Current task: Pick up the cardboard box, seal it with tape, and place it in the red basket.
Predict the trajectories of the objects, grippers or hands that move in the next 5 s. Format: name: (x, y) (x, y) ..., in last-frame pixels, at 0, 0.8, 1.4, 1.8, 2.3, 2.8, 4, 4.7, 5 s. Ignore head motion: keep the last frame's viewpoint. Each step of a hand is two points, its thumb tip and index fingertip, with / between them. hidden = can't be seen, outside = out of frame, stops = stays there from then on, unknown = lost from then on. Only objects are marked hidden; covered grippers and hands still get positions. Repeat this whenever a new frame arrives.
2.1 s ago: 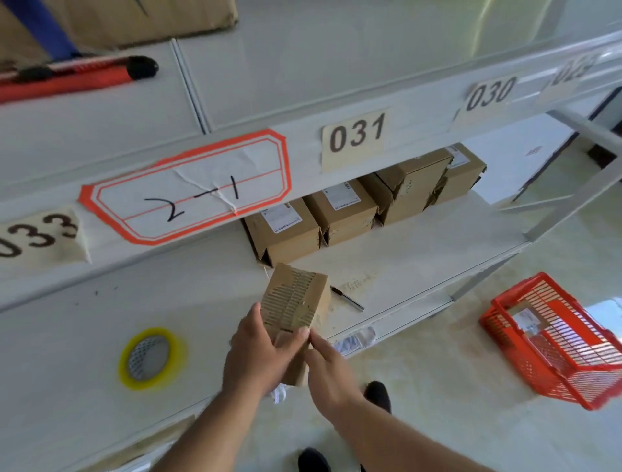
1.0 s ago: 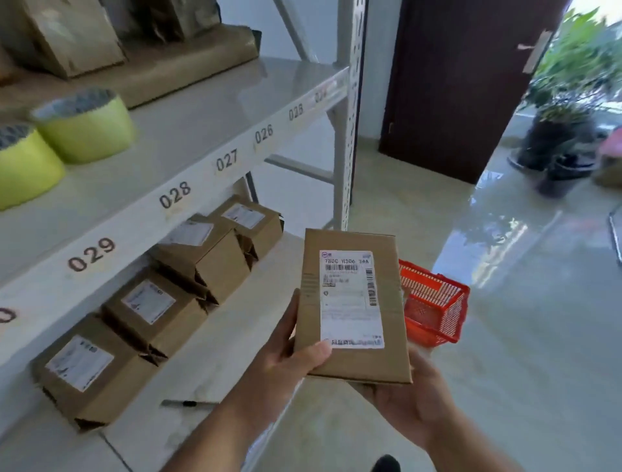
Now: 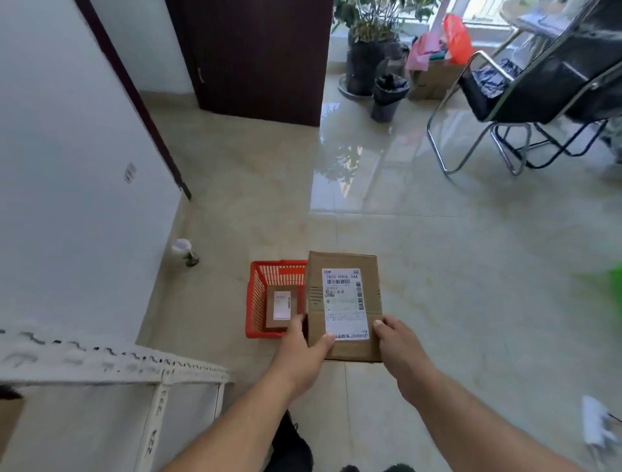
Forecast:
small cardboard box with shipping label: (343, 306) (325, 292) (321, 305) (314, 310) stops
left hand: (332, 334)/(316, 311) (311, 307)/(313, 301) (312, 316)/(307, 310) (307, 306)/(305, 305) (266, 293)/(271, 276) outside unknown
right hand: (377, 325)/(361, 323) (341, 298)/(334, 295) (332, 312)/(330, 311) (333, 302)/(333, 302) (291, 255)/(288, 268) outside unknown

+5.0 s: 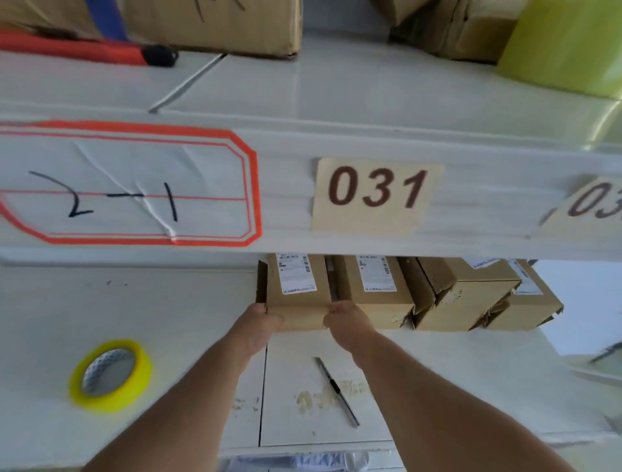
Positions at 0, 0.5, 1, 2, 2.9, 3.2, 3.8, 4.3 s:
small cardboard box with a hole: (296, 288) (243, 376) (244, 394) (232, 391) (260, 388) (254, 397) (257, 389) (257, 389)
yellow tape roll: (111, 375) (111, 375) (111, 375) (111, 375) (111, 375) (111, 375) (111, 373) (158, 391)
left hand: (285, 323)/(291, 320) outside/(211, 443) (214, 423)/(192, 411) (217, 438)/(210, 404) (239, 440)/(231, 410) (238, 454)/(235, 431) (112, 398)/(125, 369) (116, 422)/(126, 386)
right hand: (329, 319)/(329, 307) (290, 448)/(294, 434) (296, 399)/(313, 405) (239, 454)/(254, 418) (276, 427)/(311, 387) (286, 441)/(289, 421) (323, 418)/(343, 393) (100, 448)/(145, 444)

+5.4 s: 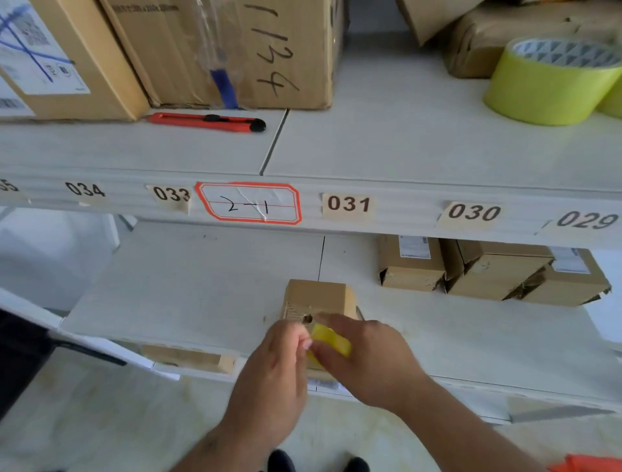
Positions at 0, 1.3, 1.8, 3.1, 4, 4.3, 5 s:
small cardboard box with a hole: (319, 307) (319, 307) (319, 307) (308, 322) (311, 324) (309, 322) (292, 319)
yellow tape roll: (328, 345) (383, 321) (383, 324) (380, 340) (380, 345) (380, 343) (342, 333)
left hand: (304, 337)/(305, 346) (263, 305)/(267, 311) (264, 309)/(269, 315) (279, 324)/(296, 322) (288, 326)/(297, 322) (301, 324)/(282, 314) (274, 330)/(284, 337)
right hand: (314, 338)/(314, 308) (351, 303)/(392, 314) (351, 307)/(388, 316) (350, 322)/(384, 330) (351, 323)/(381, 332) (350, 323)/(382, 332) (321, 317)/(342, 326)

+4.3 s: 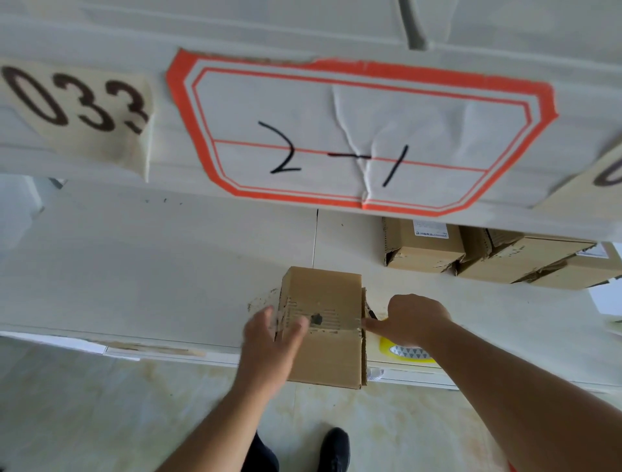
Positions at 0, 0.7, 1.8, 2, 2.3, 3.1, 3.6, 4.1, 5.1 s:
small cardboard box with a hole: (322, 326) (300, 323) (285, 324) (285, 328) (288, 327) (300, 294) (301, 294) (305, 292) (301, 316)
yellow tape roll: (409, 348) (373, 345) (305, 310) (303, 305) (298, 305) (372, 332) (367, 340) (360, 343) (359, 310)
left hand: (304, 321)/(274, 305) (269, 329)/(277, 332) (295, 346)/(268, 292) (293, 333)/(260, 292) (316, 342)/(252, 291) (312, 336)/(260, 289) (313, 337)/(259, 288) (319, 336)/(275, 277) (261, 305)/(271, 286)
right hand: (361, 316)/(397, 326) (332, 314)/(355, 323) (266, 272)/(295, 280) (263, 267)/(294, 275) (254, 267)/(289, 271) (323, 297)/(358, 306) (325, 303)/(357, 320) (322, 308)/(354, 324) (313, 279)/(353, 288)

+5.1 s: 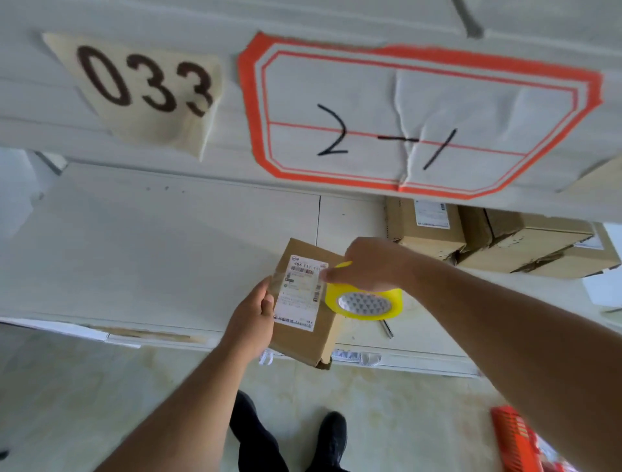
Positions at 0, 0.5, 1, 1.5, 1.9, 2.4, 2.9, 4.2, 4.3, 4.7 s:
small cardboard box with a hole: (305, 304) (313, 304) (320, 305) (316, 317) (318, 313) (332, 285) (333, 285) (332, 319) (334, 319) (340, 321)
yellow tape roll: (363, 298) (390, 330) (385, 336) (351, 286) (325, 280) (391, 334) (388, 336) (314, 264) (312, 265) (308, 265)
left hand: (266, 293)/(275, 275) (269, 294)/(279, 277) (304, 306)/(285, 275) (310, 309)/(311, 306) (339, 335)/(287, 276) (335, 326)/(291, 270) (338, 327)/(292, 266) (300, 305)/(293, 282) (301, 305)/(295, 281) (304, 332)/(317, 321)
right hand: (320, 267)/(358, 276) (347, 299)/(380, 305) (346, 304)/(374, 309) (324, 255)/(354, 269) (291, 241)/(318, 250) (350, 292)/(379, 307) (351, 298)/(375, 309) (292, 239)/(306, 227) (289, 237)/(305, 224) (294, 232)/(305, 224)

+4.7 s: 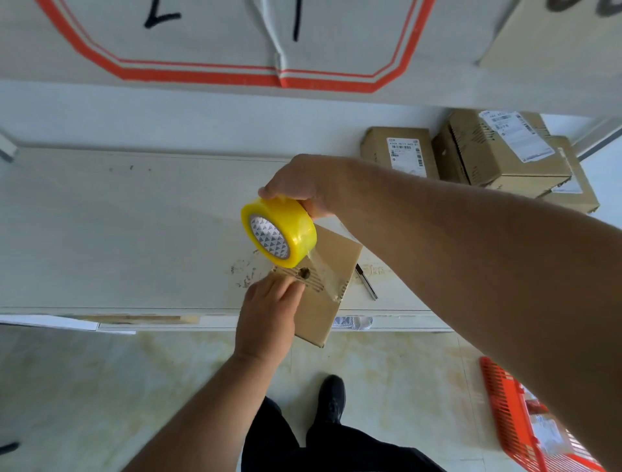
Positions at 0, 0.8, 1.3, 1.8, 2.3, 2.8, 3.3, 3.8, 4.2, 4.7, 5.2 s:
small cardboard box with a hole: (319, 286) (323, 278) (325, 275) (341, 289) (343, 292) (353, 289) (362, 292) (356, 313) (338, 310) (313, 272) (315, 274)
yellow tape roll: (279, 232) (277, 219) (296, 211) (320, 216) (326, 217) (327, 215) (324, 227) (364, 265) (345, 269) (360, 278) (371, 289)
left hand: (283, 300)/(296, 288) (307, 278)/(308, 280) (300, 265)/(298, 262) (312, 260)/(308, 265) (304, 261)/(295, 277) (318, 267)/(309, 253) (328, 275)/(321, 263) (324, 273)/(322, 260) (311, 267)/(312, 274) (283, 248)/(287, 236) (272, 251)/(270, 246)
right hand: (260, 198)/(273, 190) (259, 186)/(274, 183) (284, 178)/(293, 176) (306, 181)/(316, 184) (323, 184)/(326, 188) (323, 182)/(327, 188) (293, 188)/(307, 188) (362, 232)/(347, 235) (349, 234)/(348, 249) (335, 238)/(354, 259) (343, 248)/(361, 265)

